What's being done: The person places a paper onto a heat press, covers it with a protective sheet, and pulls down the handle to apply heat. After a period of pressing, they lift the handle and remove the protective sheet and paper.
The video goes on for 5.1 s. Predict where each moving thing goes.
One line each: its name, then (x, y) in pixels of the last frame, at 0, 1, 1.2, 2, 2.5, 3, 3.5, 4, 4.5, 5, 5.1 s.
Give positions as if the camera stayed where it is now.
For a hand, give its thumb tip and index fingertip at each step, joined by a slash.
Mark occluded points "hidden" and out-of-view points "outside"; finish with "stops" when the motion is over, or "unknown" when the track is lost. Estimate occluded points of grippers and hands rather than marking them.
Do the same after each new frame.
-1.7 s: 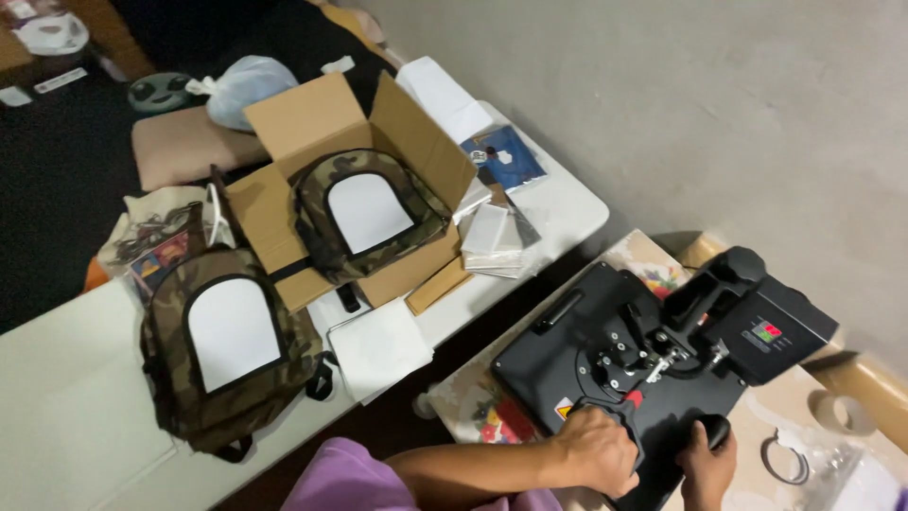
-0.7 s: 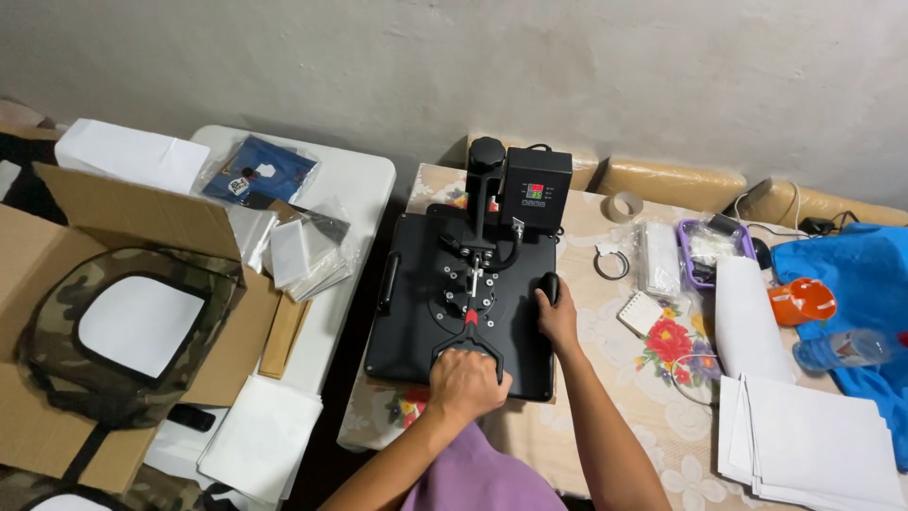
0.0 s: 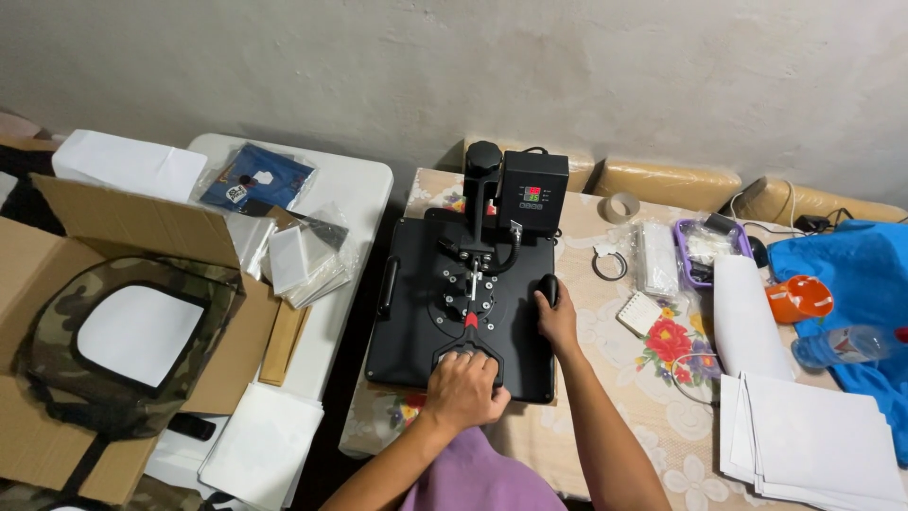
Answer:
black swing-away heat press: (474, 281) (474, 281) (474, 279) (483, 283) (478, 283) (422, 255) (390, 198) stops
brown protective sheet: hidden hidden hidden hidden hidden (512, 343) (470, 320) (511, 325) (594, 372) (615, 389) (615, 389)
left hand: (496, 386)/(485, 380) (494, 382)/(490, 379) (492, 372)/(491, 376) (535, 215)/(525, 186) (534, 167)/(520, 139) (454, 319)/(456, 308) (392, 349)/(371, 333) (422, 374)/(416, 360) (566, 447)/(570, 425) (452, 366)/(433, 363) (443, 346)/(423, 353)
right hand: (538, 291)/(552, 276) (539, 290)/(553, 275) (539, 290)/(552, 276) (542, 290)/(558, 276) (544, 301)/(566, 289) (421, 390)/(424, 343) (547, 369)/(573, 369) (620, 361)/(615, 355) (574, 457)/(565, 432) (590, 419)/(590, 403) (558, 388)/(560, 376)

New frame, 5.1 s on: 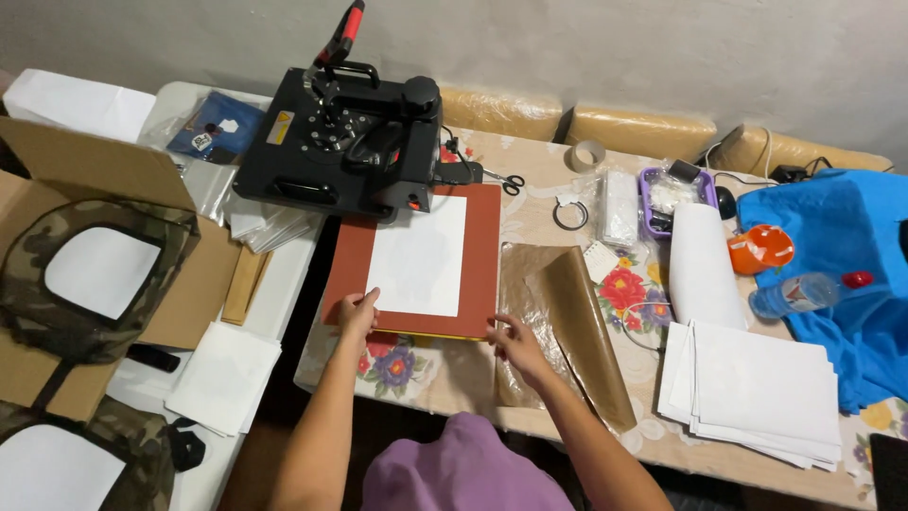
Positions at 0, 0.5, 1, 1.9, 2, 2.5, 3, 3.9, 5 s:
white paper sheet: (418, 257) (416, 302) (321, 367) outside outside outside hidden hidden hidden
white paper sheet: (763, 383) (763, 383) (763, 383) (763, 383) (763, 383) (763, 383) (763, 383) (763, 383) (784, 400)
left hand: (380, 288)/(365, 295) (374, 344)/(362, 357) (285, 443)/(274, 417) outside outside outside outside (581, 438)/(573, 433) (675, 427)/(657, 423)
right hand: (485, 327)/(493, 317) (465, 348)/(470, 353) (363, 379)/(374, 335) outside outside outside outside (669, 453)/(674, 451) (700, 423)/(698, 428)

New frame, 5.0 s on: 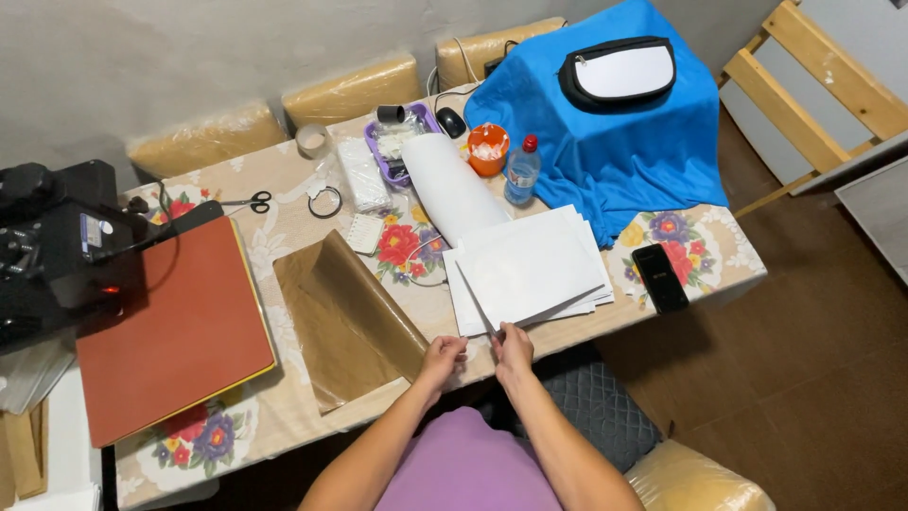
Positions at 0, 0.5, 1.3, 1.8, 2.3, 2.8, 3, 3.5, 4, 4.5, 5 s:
brown protective sheet: (345, 317) (345, 317) (345, 317) (345, 317) (345, 317) (350, 307) (296, 302) (155, 371) (202, 367) (190, 366) (194, 337)
white paper sheet: (525, 270) (426, 326) (31, 431) outside outside outside outside outside outside outside hidden
left hand: (467, 339)/(462, 341) (429, 343)/(430, 328) (121, 447)/(161, 437) (184, 408)/(183, 414) (149, 400)/(152, 407) (205, 400)/(201, 405) (181, 389)/(181, 395) (98, 422)/(97, 417) (119, 411)/(117, 414) (110, 434)/(107, 418) (112, 410)/(103, 402)
right hand: (502, 320)/(506, 324) (457, 385)/(473, 370) (233, 419)/(239, 418) (253, 373)/(261, 370) (254, 350)/(268, 345) (379, 333)/(390, 328) (310, 323)/(317, 314) (43, 486)/(49, 472) (284, 368)/(286, 373) (262, 338)/(267, 344) (266, 317)/(275, 307)

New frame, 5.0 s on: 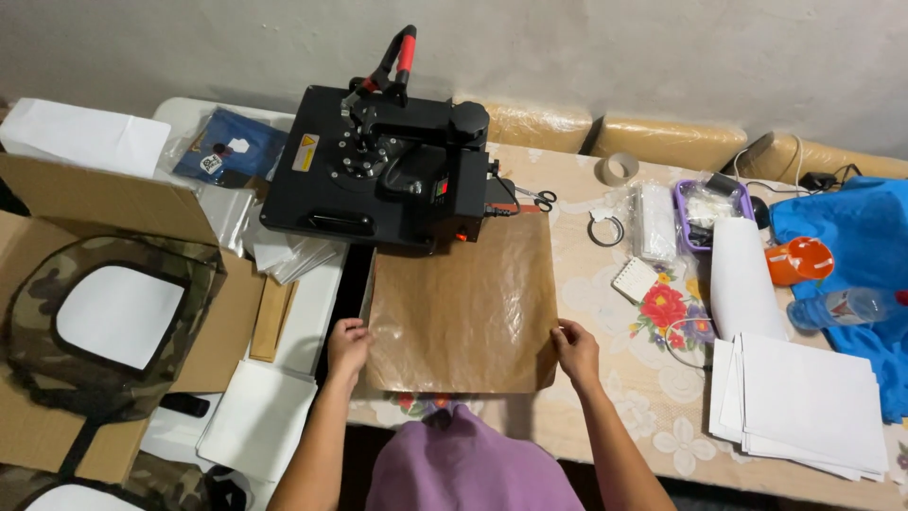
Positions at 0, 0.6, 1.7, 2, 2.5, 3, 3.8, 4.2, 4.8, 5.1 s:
black swing-away heat press: (379, 168) (379, 168) (385, 201) (421, 242) (461, 258) stops
brown protective sheet: (463, 305) (459, 291) (460, 301) (510, 314) hidden hidden hidden hidden hidden hidden
left hand: (374, 335)/(361, 321) (366, 313)/(362, 306) (396, 279)/(387, 253) (488, 321)/(484, 286) (383, 258)/(349, 238) (377, 271)/(363, 252) (453, 344)/(439, 311) (498, 178)/(484, 130) (520, 115)/(494, 123) (519, 115)/(494, 121)
right hand: (554, 328)/(558, 321) (548, 314)/(551, 308) (540, 367)/(548, 357) (543, 366)/(549, 357) (545, 363)/(547, 354) (572, 342)/(578, 335) (504, 207)/(530, 178) (535, 266)/(559, 243) stops

